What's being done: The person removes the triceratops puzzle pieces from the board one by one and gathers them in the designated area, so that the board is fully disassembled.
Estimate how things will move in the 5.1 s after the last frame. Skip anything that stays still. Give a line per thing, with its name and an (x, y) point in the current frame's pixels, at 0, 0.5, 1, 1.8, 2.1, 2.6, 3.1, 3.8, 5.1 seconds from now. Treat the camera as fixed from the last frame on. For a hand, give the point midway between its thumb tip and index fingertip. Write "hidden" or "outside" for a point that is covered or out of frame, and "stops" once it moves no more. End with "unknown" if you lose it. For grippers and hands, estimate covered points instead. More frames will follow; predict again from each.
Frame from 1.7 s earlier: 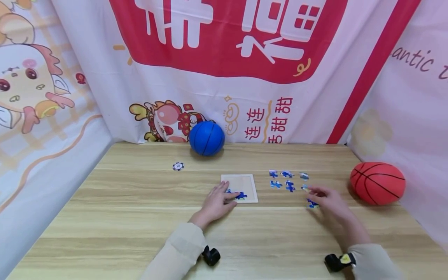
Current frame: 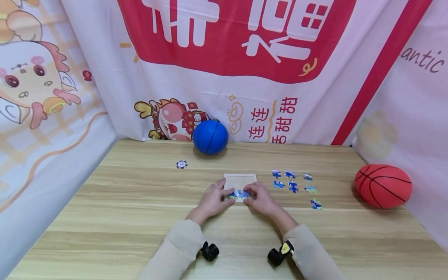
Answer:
dark blue puzzle piece: (242, 194) (242, 194) (249, 189) (298, 194) (298, 200) stops
right hand: (240, 195) (240, 194) (248, 190) (295, 195) (296, 199) (294, 199) (285, 188) (234, 192) (230, 194)

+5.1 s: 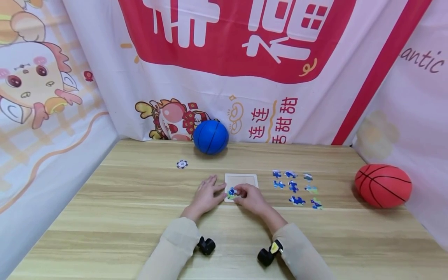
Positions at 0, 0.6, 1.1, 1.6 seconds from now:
blue and green corner puzzle piece: (232, 193) (256, 188) (281, 191) (281, 198)
right hand: (230, 193) (254, 188) (279, 192) (279, 198)

